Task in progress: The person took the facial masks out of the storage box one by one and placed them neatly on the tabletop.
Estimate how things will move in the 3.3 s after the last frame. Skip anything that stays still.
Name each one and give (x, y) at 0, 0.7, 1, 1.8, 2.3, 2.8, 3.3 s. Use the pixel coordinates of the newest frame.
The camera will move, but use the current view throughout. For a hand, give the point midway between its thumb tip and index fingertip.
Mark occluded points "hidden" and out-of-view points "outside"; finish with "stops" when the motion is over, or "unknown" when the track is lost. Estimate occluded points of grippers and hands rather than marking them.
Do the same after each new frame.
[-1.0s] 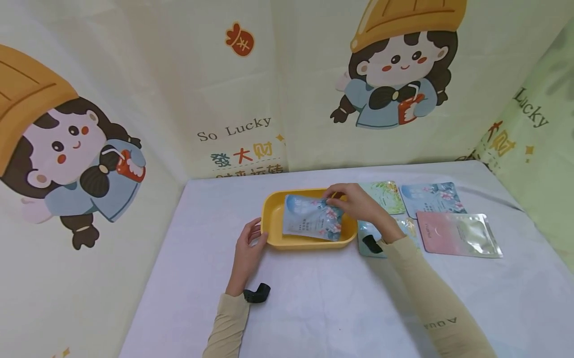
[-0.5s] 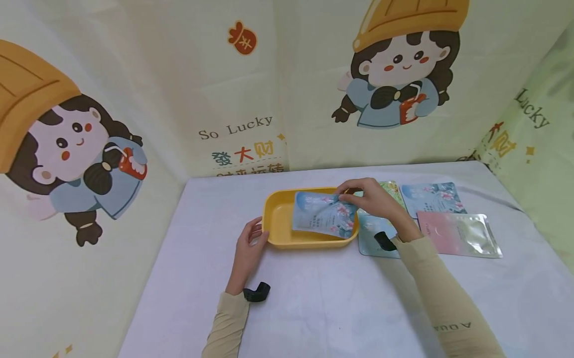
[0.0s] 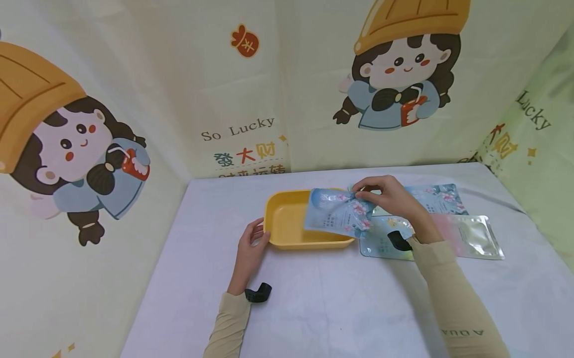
blue floral facial mask packet: (338, 213) (362, 229) (372, 235) (385, 255) (388, 267) (389, 278) hidden
right hand: (355, 195) (377, 209) (386, 215) (396, 236) (396, 246) (393, 256) unknown

